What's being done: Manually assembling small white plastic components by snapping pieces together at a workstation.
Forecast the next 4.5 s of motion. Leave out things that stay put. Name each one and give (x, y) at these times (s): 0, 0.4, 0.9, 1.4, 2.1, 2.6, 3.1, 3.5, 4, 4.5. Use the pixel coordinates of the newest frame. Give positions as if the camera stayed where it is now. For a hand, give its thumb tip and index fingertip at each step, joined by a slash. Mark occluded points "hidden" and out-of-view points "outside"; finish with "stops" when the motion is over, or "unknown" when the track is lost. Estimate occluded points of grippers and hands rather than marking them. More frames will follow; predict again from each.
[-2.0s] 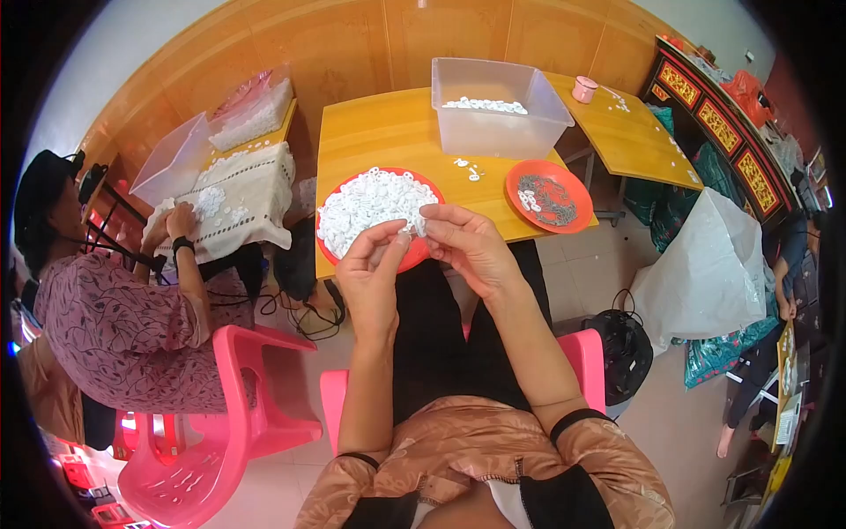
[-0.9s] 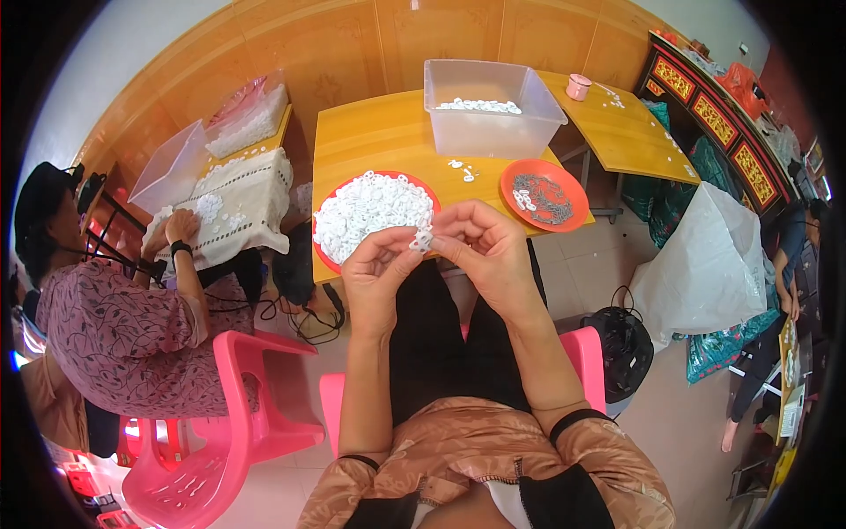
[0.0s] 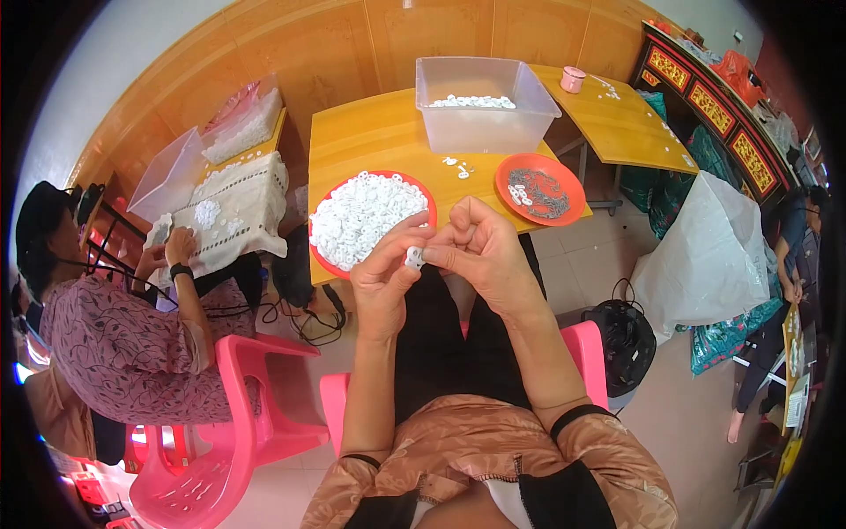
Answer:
white plastic cord-lock assembly: (415, 257) (406, 249) (411, 245) (409, 248) (414, 249) (411, 249) (408, 238) (408, 242) hidden hidden
left hand: (425, 270)/(427, 240) (414, 254)/(416, 231) (415, 252)/(419, 227) (401, 253)/(419, 230) (400, 250)/(420, 229) (397, 249)/(420, 228) (396, 241)/(411, 223) (388, 239)/(400, 217) (348, 445)/(352, 425) (365, 446)/(371, 426)
right hand: (431, 251)/(466, 231) (430, 238)/(436, 234) (424, 240)/(421, 260) (413, 267)/(423, 247) (419, 266)/(426, 243) (415, 266)/(424, 247) (412, 256)/(421, 234) (419, 245)/(421, 244) (467, 158)/(457, 175) (464, 340)/(475, 333)

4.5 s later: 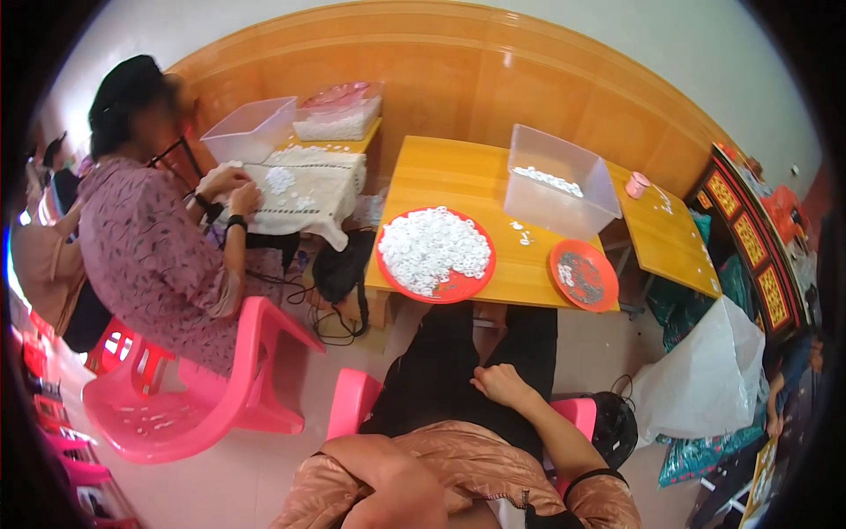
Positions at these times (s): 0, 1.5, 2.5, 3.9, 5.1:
left hand: (424, 422)/(429, 408) (504, 421)/(492, 417) (432, 289)/(433, 286) (466, 359)/(464, 363) (474, 256)/(475, 252)
right hand: (473, 384)/(485, 381) (464, 390)/(468, 387) (462, 390)/(469, 385) (477, 362)/(478, 357) (474, 356)/(472, 360)

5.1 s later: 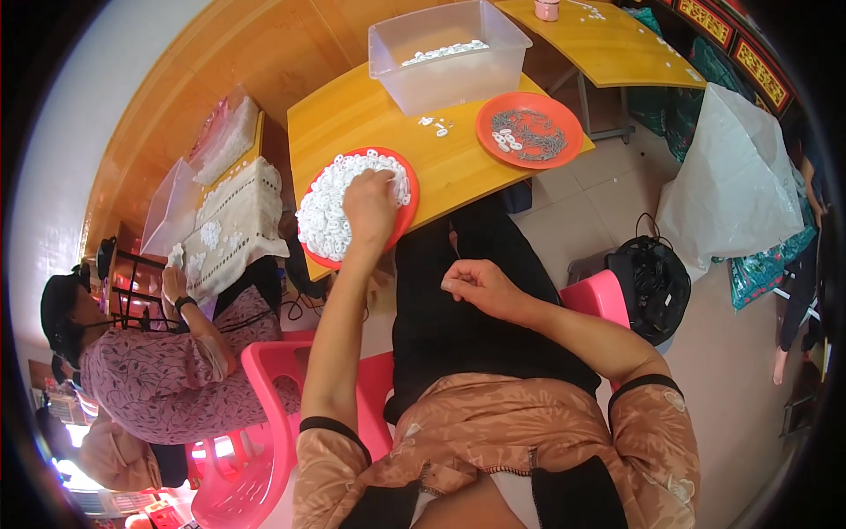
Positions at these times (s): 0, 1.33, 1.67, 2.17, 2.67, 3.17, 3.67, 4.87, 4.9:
left hand: (394, 184)/(394, 178) (388, 203)/(390, 197) (388, 203)/(388, 202) (382, 201)/(384, 198) (381, 196)/(385, 193) (422, 149)/(405, 135) (467, 165)/(426, 150) (458, 160)/(447, 150) (462, 167)/(447, 158)

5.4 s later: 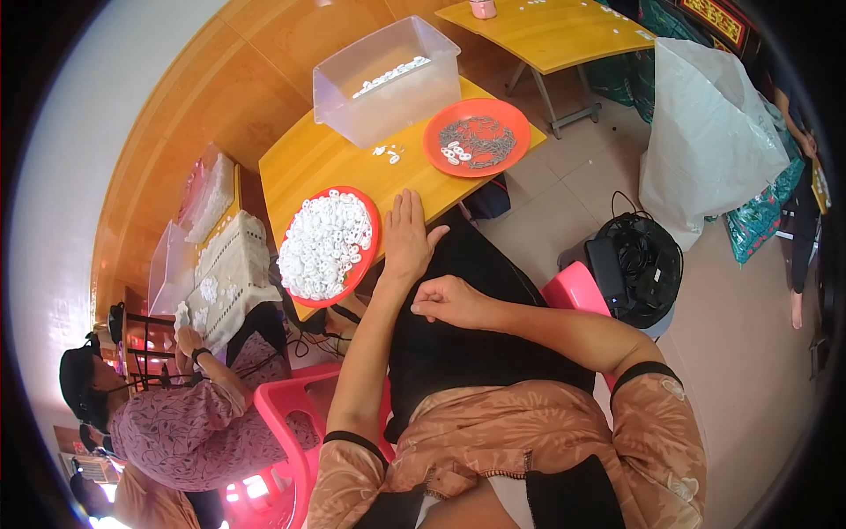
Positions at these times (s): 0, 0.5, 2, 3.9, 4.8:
right hand: (418, 310)/(424, 312) (417, 310)/(422, 312) (423, 317)/(430, 319) (431, 325)/(438, 328) (431, 325)/(438, 327)

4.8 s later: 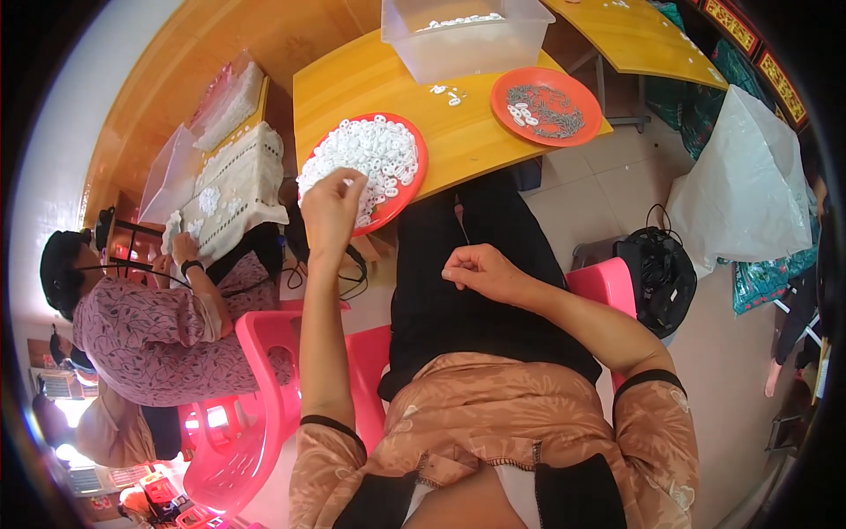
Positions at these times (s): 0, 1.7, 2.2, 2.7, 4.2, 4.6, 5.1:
small white plastic ring insert: hidden hidden hidden hidden (402, 178) (411, 194) (416, 196)
tiny metal spring: hidden (446, 247) (443, 248) (443, 244) (428, 177) (420, 187) (423, 190)
left hand: (360, 183)/(359, 183) (386, 173)/(387, 165) (361, 179)/(360, 177) (379, 189)/(377, 181) (399, 182)/(399, 172) (411, 196)/(409, 188) (414, 198)/(413, 192)
right hand: (448, 275)/(453, 279) (455, 243)/(448, 253) (454, 244)/(446, 253) (453, 243)/(444, 253) (444, 178)/(436, 183) (437, 186)/(426, 188) (439, 187)/(427, 195)

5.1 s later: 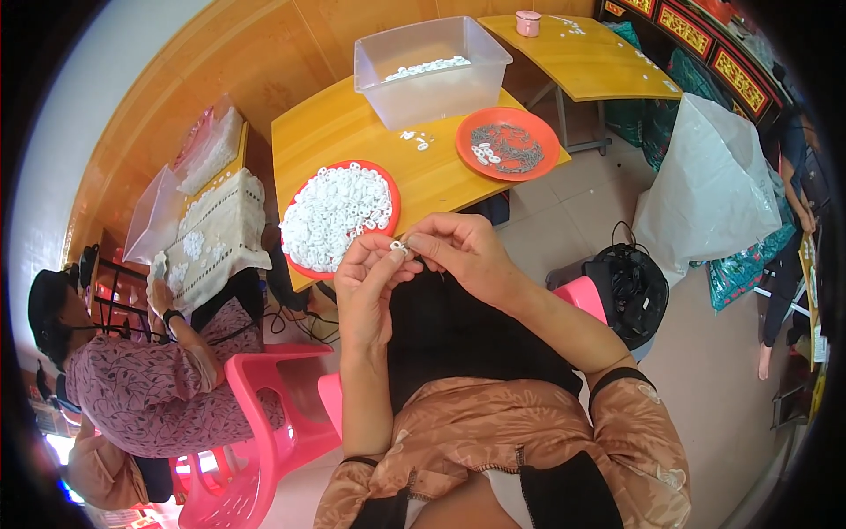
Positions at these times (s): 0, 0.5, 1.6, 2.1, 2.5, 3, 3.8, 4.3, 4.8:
small white plastic ring insert: (398, 247) (397, 247) (418, 244) (357, 266) (342, 275) (337, 270) (347, 278) stops
white oval plastic housing: hidden hidden (371, 243) (371, 243) (378, 240) (385, 238) (354, 262) (354, 273) (351, 275)
left hand: (397, 250)/(395, 244) (397, 250)/(394, 242) (420, 246)/(416, 245) (360, 271)/(357, 267) (343, 279)/(340, 276) (335, 275)/(334, 274) (349, 282)/(347, 277) (353, 284)/(349, 281) (357, 286)/(351, 283)
right hand: (419, 239)/(408, 247) (418, 242)/(413, 249) (434, 239)/(430, 241) (392, 221)/(395, 223) (358, 231)/(367, 228) (388, 231)/(404, 211) (362, 253)/(355, 252) (360, 268)/(352, 261) (359, 269)/(351, 264)

